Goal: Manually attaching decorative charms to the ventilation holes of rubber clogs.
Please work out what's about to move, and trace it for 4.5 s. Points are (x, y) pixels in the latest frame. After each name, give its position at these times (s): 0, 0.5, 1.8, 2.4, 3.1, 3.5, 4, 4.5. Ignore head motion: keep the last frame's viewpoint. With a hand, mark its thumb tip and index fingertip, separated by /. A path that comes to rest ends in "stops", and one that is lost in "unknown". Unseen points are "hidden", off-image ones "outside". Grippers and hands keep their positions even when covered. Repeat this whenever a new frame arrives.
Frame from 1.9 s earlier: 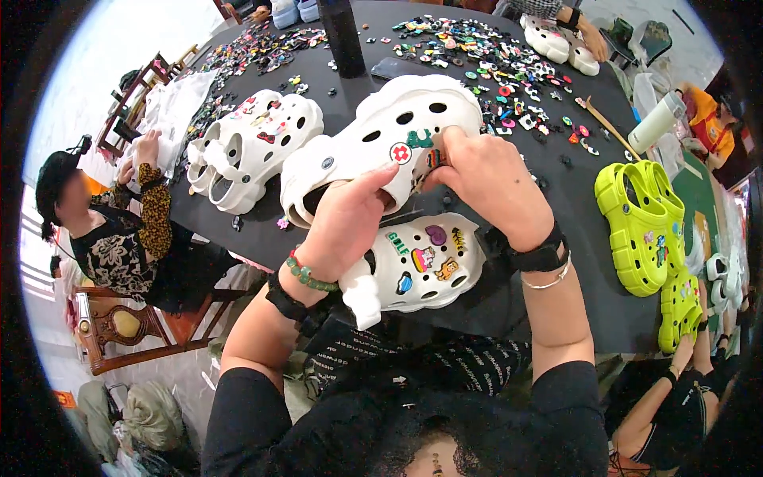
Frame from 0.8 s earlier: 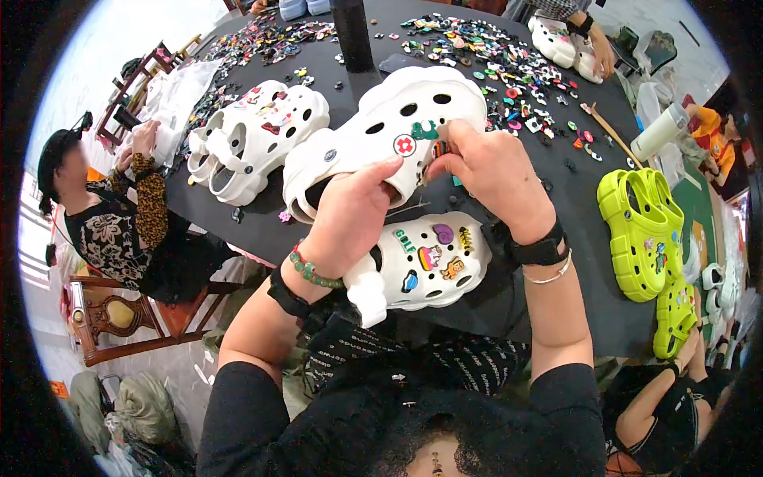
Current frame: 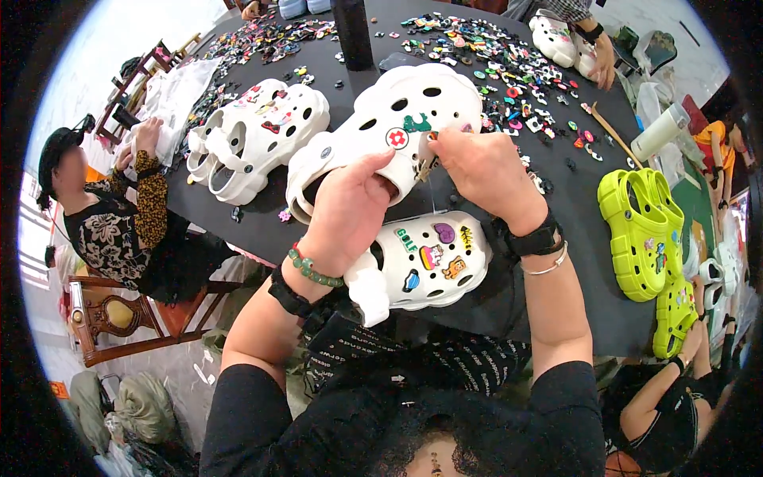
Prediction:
rainbow striped charm: (433, 138) (441, 143) (430, 140) (437, 145) (432, 141) (414, 128) hidden hidden
left hand: (384, 149)/(395, 134) (387, 156)/(400, 139) (386, 144)/(402, 133) (408, 148)/(423, 139) (396, 139)/(411, 135) (376, 129)/(391, 119) (384, 127)/(399, 123) (375, 118)/(396, 110)
right hand: (440, 150)/(441, 147) (429, 156)/(449, 137) (433, 148)/(450, 146) (444, 149)/(442, 123) (437, 157)/(440, 134) (423, 140)/(398, 108) (424, 139)/(418, 129) (424, 136)/(426, 128)

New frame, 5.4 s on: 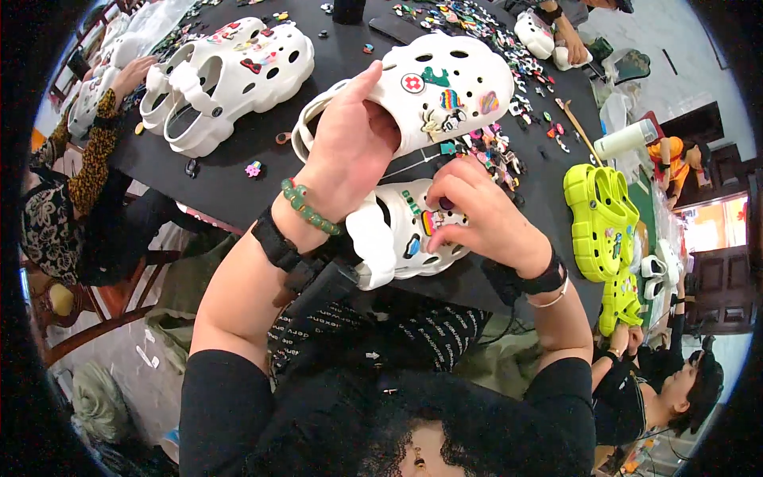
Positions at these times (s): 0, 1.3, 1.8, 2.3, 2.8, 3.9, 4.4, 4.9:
white clog with green dinosaur charm: (411, 95) (419, 120) stops
white clog with GOLF charm: (405, 233) (384, 229) (386, 227) (386, 227) (383, 226) (390, 224) stops
rainbow striped charm: (449, 99) (467, 113) stops
pink and yellow unicorn charm: (433, 221) (431, 217) (429, 210) (430, 206) (435, 217) (489, 167) (524, 183) hidden
left hand: (375, 65)/(408, 67) (402, 233)/(402, 218) (403, 246)/(415, 208) (402, 243)/(412, 204) (402, 246)/(415, 199) (409, 239)/(417, 201) (412, 237)/(418, 201) (400, 254)/(392, 237)
right hand: (430, 246)/(438, 205) (424, 230)/(433, 212) (436, 207)/(437, 207) (437, 200)/(439, 198) (420, 234)/(430, 200) (501, 155)/(477, 154) (508, 188)/(520, 170) (401, 256)/(411, 198)

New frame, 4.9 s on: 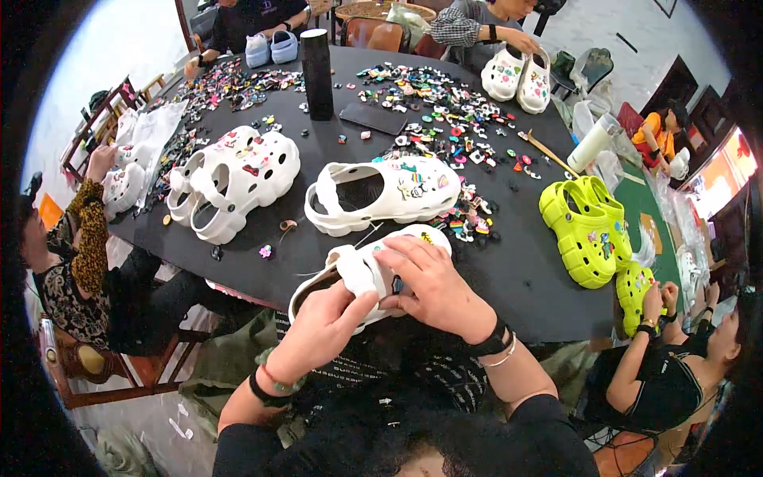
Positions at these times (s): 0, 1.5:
white clog with green dinosaur charm: (385, 192) (342, 191)
white clog with GOLF charm: (372, 274) (376, 255)
left hand: (377, 296)/(374, 287) (350, 287)/(346, 267)
right hand: (388, 303)/(382, 254) (371, 212)/(381, 201)

